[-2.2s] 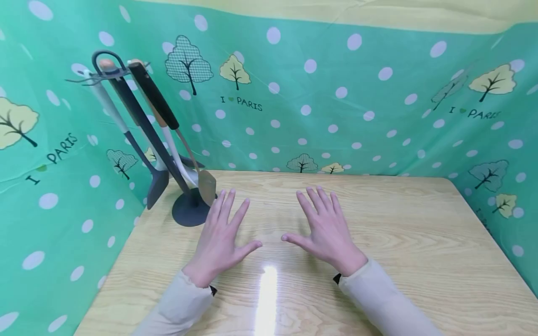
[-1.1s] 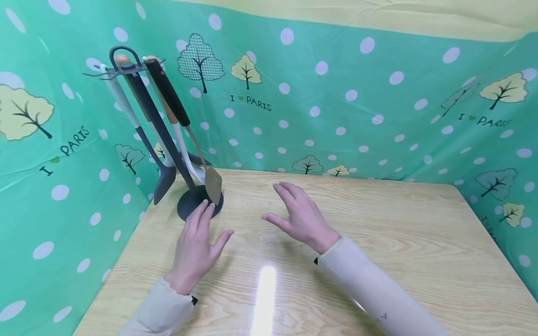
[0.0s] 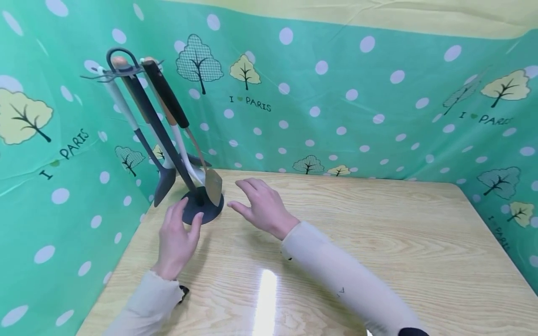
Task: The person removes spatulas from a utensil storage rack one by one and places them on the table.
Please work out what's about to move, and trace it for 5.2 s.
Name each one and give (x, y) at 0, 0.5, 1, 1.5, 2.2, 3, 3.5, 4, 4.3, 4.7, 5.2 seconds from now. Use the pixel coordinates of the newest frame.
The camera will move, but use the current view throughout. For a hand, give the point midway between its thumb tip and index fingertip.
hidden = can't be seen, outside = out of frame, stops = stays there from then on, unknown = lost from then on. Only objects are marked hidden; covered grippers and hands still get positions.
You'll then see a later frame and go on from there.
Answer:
metal spatula with black handle: (187, 132) (187, 132) (187, 132) (188, 132) (187, 132) (190, 135) (196, 136) (201, 138) (202, 138) (206, 139) (212, 141)
dark utensil rack with hanging utensils: (165, 139) (165, 139) (165, 139) (165, 139) (165, 139) (167, 141) (172, 142) (176, 144) (177, 144) (181, 145) (186, 147)
left hand: (189, 207) (185, 193) (183, 186) (185, 183) (185, 182) (189, 183) (193, 184) (196, 185) (197, 185) (199, 187) (203, 189)
right hand: (228, 194) (210, 179) (200, 166) (193, 159) (192, 163) (196, 166) (200, 169) (205, 170) (207, 171) (211, 172) (217, 174)

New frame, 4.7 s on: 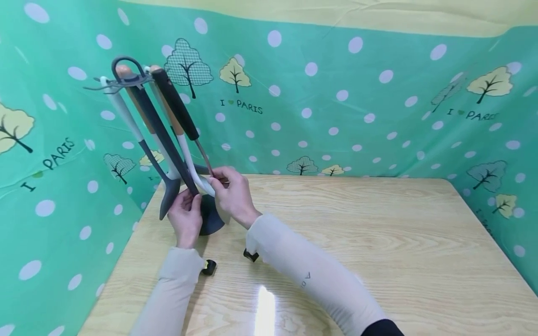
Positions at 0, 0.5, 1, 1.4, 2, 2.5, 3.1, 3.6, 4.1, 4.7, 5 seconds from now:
metal spatula with black handle: (198, 144) (203, 145) (210, 146) (215, 146) (223, 146) (226, 146) (234, 147) (242, 148) (249, 149) (254, 151) (257, 152)
dark utensil rack with hanging utensils: (171, 150) (176, 152) (182, 153) (187, 153) (194, 153) (197, 153) (205, 152) (211, 152) (218, 154) (222, 155) (225, 155)
left hand: (192, 192) (196, 195) (201, 196) (205, 196) (210, 196) (212, 196) (218, 196) (224, 196) (230, 197) (233, 198) (235, 198)
right hand: (203, 177) (210, 179) (215, 179) (221, 180) (227, 180) (230, 180) (238, 181) (244, 182) (250, 183) (255, 185) (257, 185)

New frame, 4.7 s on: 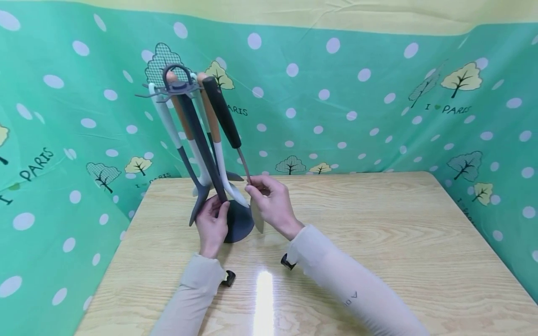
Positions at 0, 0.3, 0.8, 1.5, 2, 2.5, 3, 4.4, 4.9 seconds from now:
metal spatula with black handle: (240, 152) (242, 153) (245, 153) (245, 153) (245, 153) (248, 152) (251, 153) (309, 151) (345, 149)
right hand: (242, 185) (244, 186) (247, 187) (246, 189) (246, 188) (248, 188) (251, 188) (304, 187) (335, 184)

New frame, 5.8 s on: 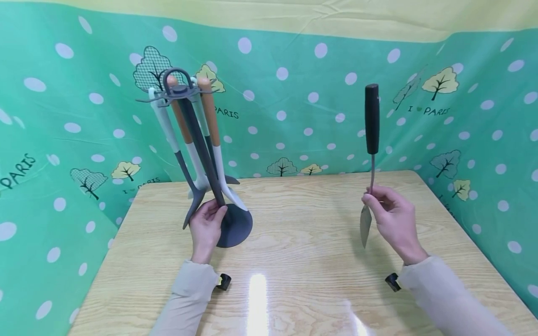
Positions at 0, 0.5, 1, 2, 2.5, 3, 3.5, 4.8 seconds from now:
metal spatula with black handle: (372, 162) (394, 166) (417, 169) (434, 179) (436, 185) (434, 190) (428, 196) (426, 211)
right hand: (364, 195) (385, 197) (407, 201) (433, 206) (438, 210) (438, 215) (436, 221) (438, 234)

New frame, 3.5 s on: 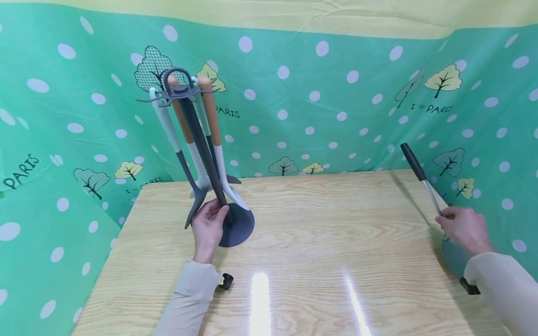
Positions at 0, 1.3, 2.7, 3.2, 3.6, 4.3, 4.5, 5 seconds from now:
metal spatula with black handle: (431, 195) (427, 210) (421, 214) stops
right hand: (439, 220) (441, 233) (438, 237) (438, 237) (437, 238) (436, 223) (432, 217) (419, 214)

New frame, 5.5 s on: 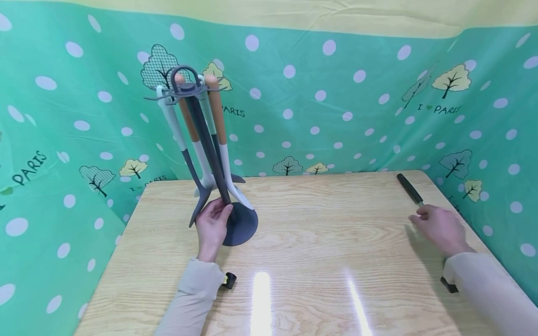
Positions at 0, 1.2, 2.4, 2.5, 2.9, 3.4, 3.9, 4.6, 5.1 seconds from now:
right hand: (414, 216) (374, 214) (347, 215) (345, 215) (340, 216) (333, 216) (325, 215) (310, 210) (301, 207)

